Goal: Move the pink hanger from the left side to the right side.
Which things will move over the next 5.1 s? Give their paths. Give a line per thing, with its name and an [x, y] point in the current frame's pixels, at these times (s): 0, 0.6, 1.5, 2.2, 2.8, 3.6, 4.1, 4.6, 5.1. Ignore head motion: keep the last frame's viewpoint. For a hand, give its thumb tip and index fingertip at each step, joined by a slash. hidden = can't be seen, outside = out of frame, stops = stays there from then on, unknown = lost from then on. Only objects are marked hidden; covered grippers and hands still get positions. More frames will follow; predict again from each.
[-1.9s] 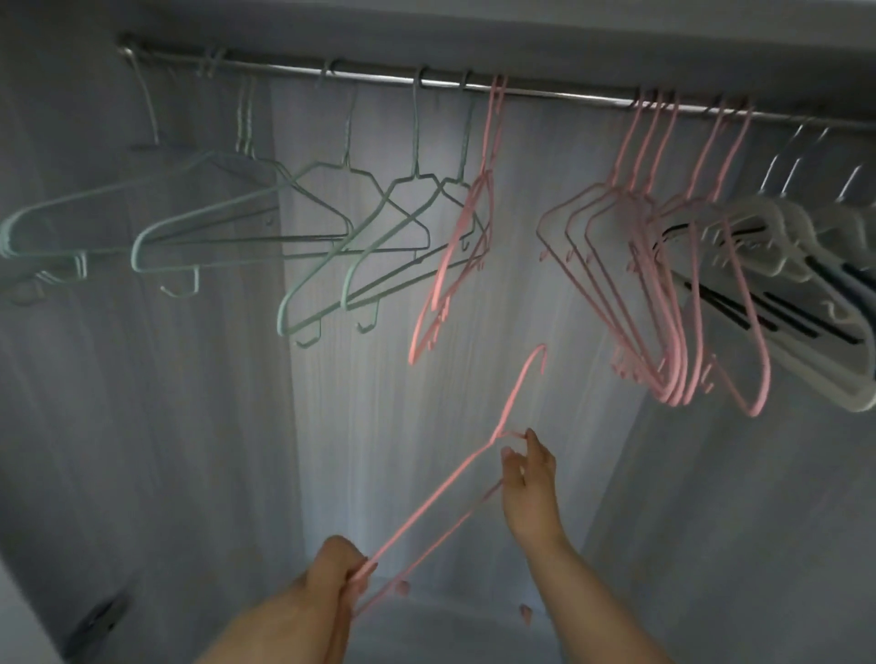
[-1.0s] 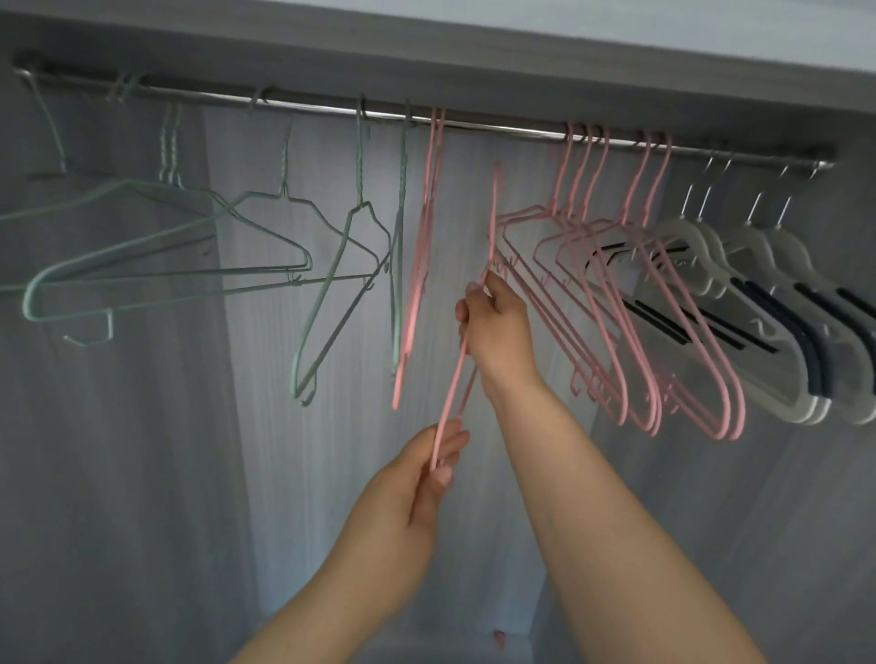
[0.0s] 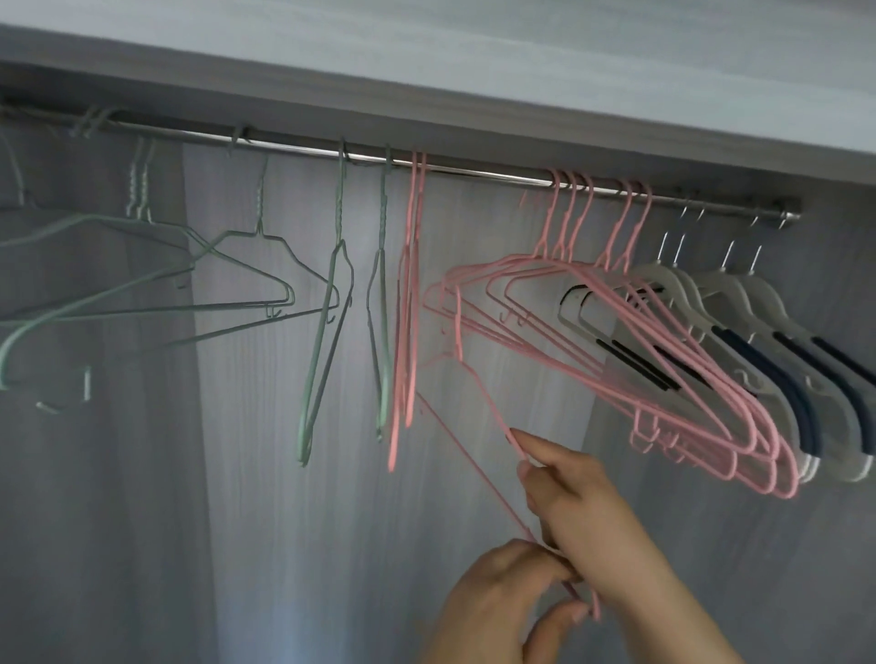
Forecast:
pink wire hanger: [479, 422] [514, 328] [524, 341] stops
pink wire hanger: [412, 322] [412, 322] [409, 313] [455, 268] [436, 295] [362, 531] [381, 625] [453, 594] [426, 458]
left hand: [595, 619]/[600, 558] [623, 606]/[590, 480] [420, 379]/[415, 331] [386, 249]/[408, 228] [369, 248]/[396, 252] [81, 624]/[138, 616] outside outside outside/[372, 617]
right hand: [521, 455]/[477, 452] [549, 333]/[528, 298] [431, 366]/[422, 321] [426, 424]/[435, 380] [423, 489]/[437, 433] [466, 527]/[473, 478] [498, 599]/[482, 613] [465, 594]/[445, 582] [423, 504]/[413, 455]

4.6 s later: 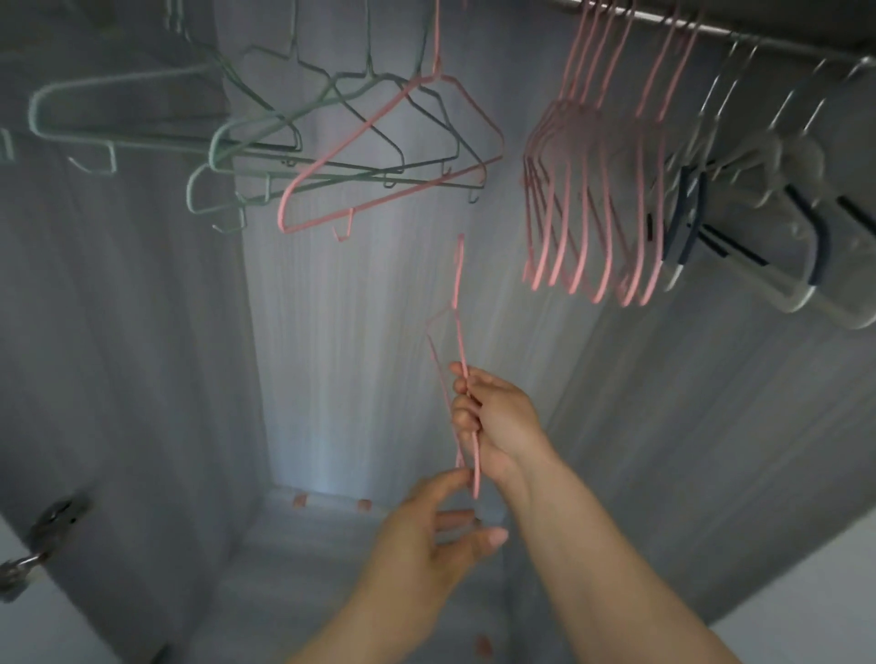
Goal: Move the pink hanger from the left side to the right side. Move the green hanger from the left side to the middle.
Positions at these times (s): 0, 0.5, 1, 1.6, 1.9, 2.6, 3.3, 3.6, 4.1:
pink wire hanger: [454, 383] [454, 279] [457, 139] [497, 173] [508, 180] stops
pink wire hanger: [404, 151] [404, 151] [404, 151] [404, 151] [405, 156] [482, 162] [465, 172] stops
green wire hanger: [370, 148] [370, 148] [370, 148] [370, 148] [370, 148] [370, 148] [412, 111] [427, 147] [385, 275]
left hand: [501, 532]/[490, 475] [393, 418]/[390, 382] [389, 279]/[414, 254] [321, 219]/[302, 146] [360, 232]/[354, 174] [322, 147]/[296, 66] [324, 51]/outside [349, 75]/[392, 47] [282, 199]/[320, 164]
right hand: [464, 388]/[449, 373] [436, 302]/[430, 265] [444, 145]/[444, 105] [474, 181]/[513, 149] [378, 141]/[364, 95] [432, 203]/[449, 138] [362, 238]/[328, 151] [365, 261]/[332, 192] [372, 346]/[356, 303]

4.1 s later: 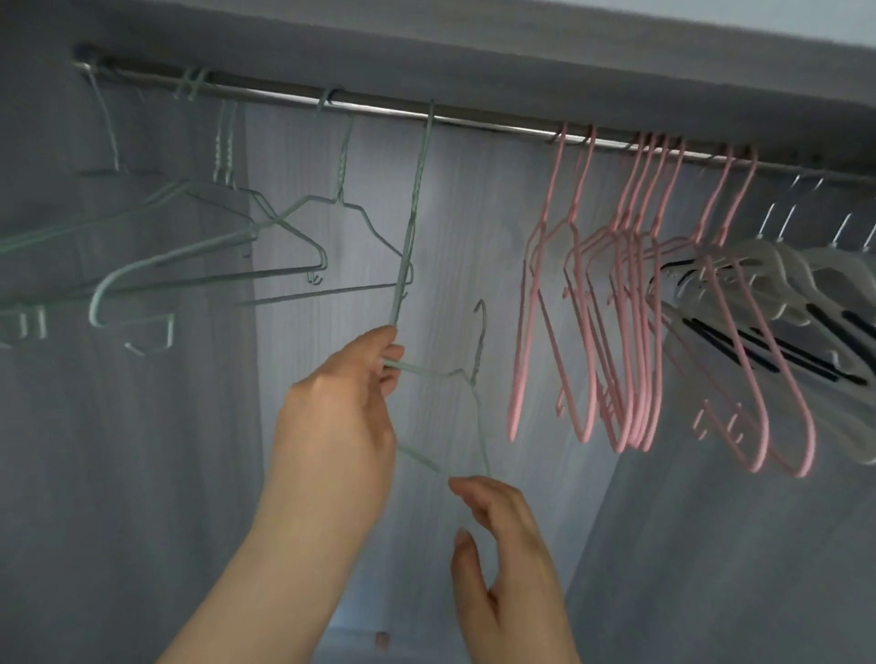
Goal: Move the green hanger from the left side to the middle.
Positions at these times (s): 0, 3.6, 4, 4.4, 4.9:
green wire hanger: [445, 418] [445, 301] [422, 298] stops
green wire hanger: [404, 281] [404, 281] [404, 281] [440, 288] [408, 294]
left hand: [356, 371]/[396, 327] [251, 380]/[259, 297] [323, 365]/[293, 281] [389, 358]/[403, 307] [216, 285]/[162, 223]
right hand: [461, 537]/[438, 482] [412, 355]/[385, 346] [295, 478]/[352, 391] [346, 537]/[367, 450] [249, 554]/[252, 477]

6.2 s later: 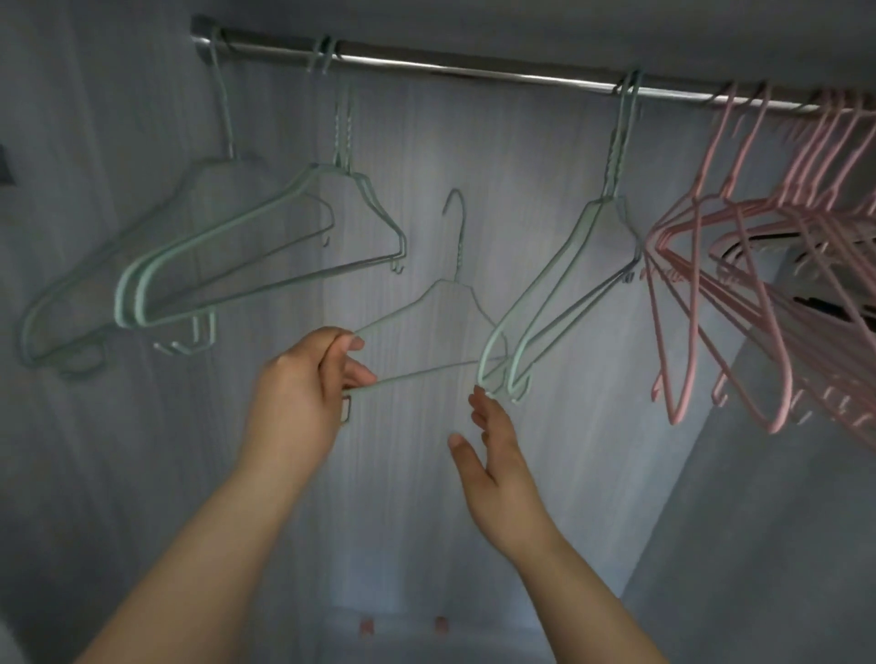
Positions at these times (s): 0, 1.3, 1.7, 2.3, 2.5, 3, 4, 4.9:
green wire hanger: [431, 335] [466, 491] [466, 383] [466, 221] [446, 250] [474, 272] stops
green wire hanger: [294, 240] [294, 240] [294, 240] [294, 240] [294, 240] [294, 240] [353, 193] [350, 498]
right hand: [451, 434]/[470, 386] [466, 590]/[466, 581] unknown

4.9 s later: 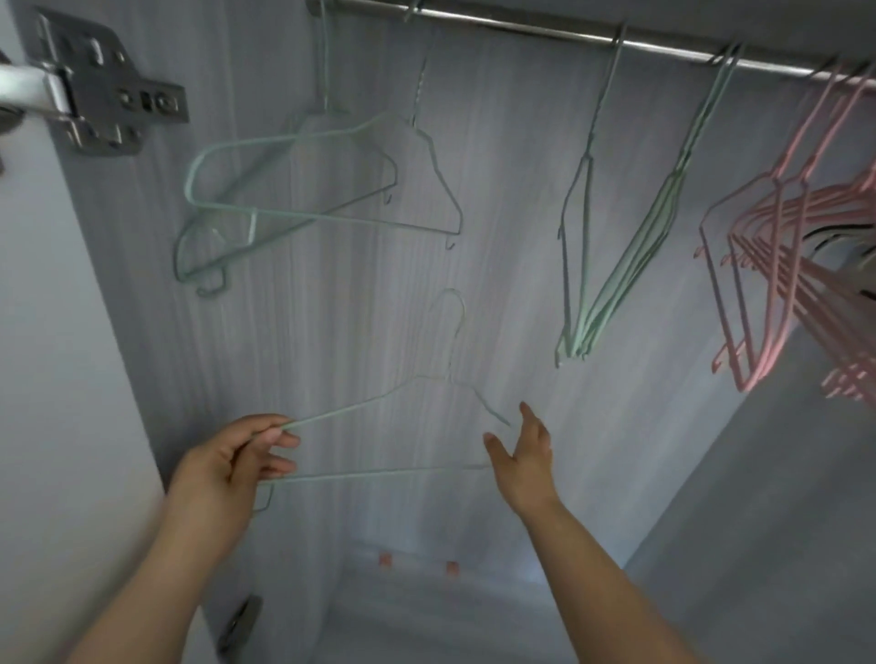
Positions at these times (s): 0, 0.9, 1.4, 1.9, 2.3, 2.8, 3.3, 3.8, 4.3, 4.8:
green wire hanger: [411, 429] [488, 433] [429, 334] [463, 189] [483, 208] stops
green wire hanger: [363, 178] [363, 178] [363, 178] [363, 178] [363, 178] [381, 182] [395, 154] [384, 296] [384, 486] [427, 492]
left hand: [268, 426]/[294, 425] [460, 532]/[435, 483] unknown
right hand: [488, 431]/[523, 401] [519, 468]/[501, 473] [423, 382]/[415, 338] [433, 197]/[450, 160] [457, 223]/[463, 204] [403, 355]/[431, 245] [447, 444]/[434, 382] [445, 461]/[428, 433] [502, 450]/[502, 429] [544, 491]/[576, 528]

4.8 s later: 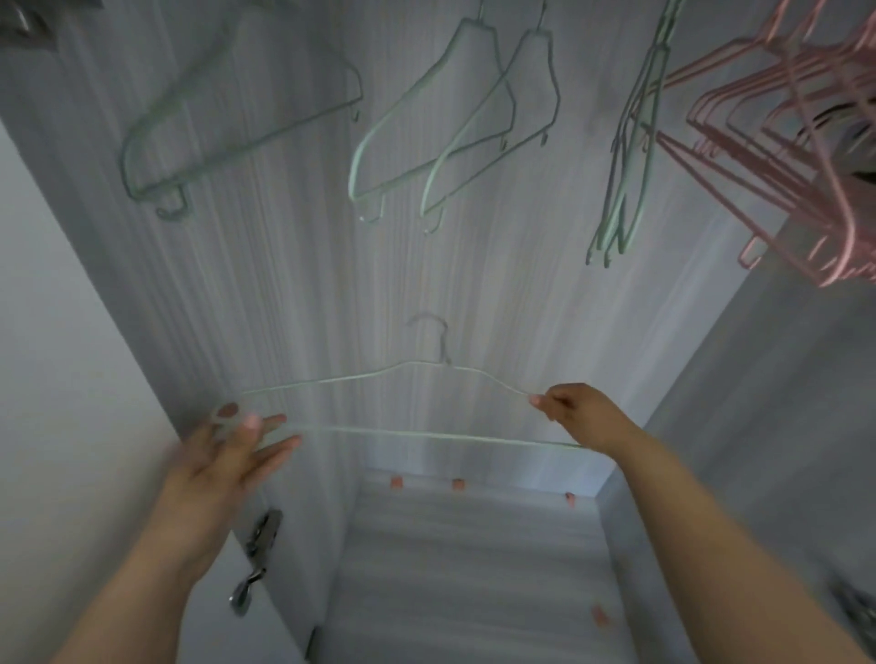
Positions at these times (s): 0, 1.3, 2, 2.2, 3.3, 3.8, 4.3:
green wire hanger: [441, 107] [441, 107] [441, 107] [441, 107] [453, 88] [350, 83] [342, 72]
green wire hanger: [418, 401] [264, 198] [285, 65] [285, 93] stops
left hand: [258, 406]/[261, 396] [210, 384]/[132, 301] [228, 174]/[186, 98] [244, 188]/[228, 155] unknown
right hand: [529, 393]/[559, 422] [247, 235]/[217, 221] [229, 111]/[232, 114] [203, 167]/[247, 101] [336, 84]/[410, 75] [309, 135]/[325, 66] [291, 118]/[314, 54]

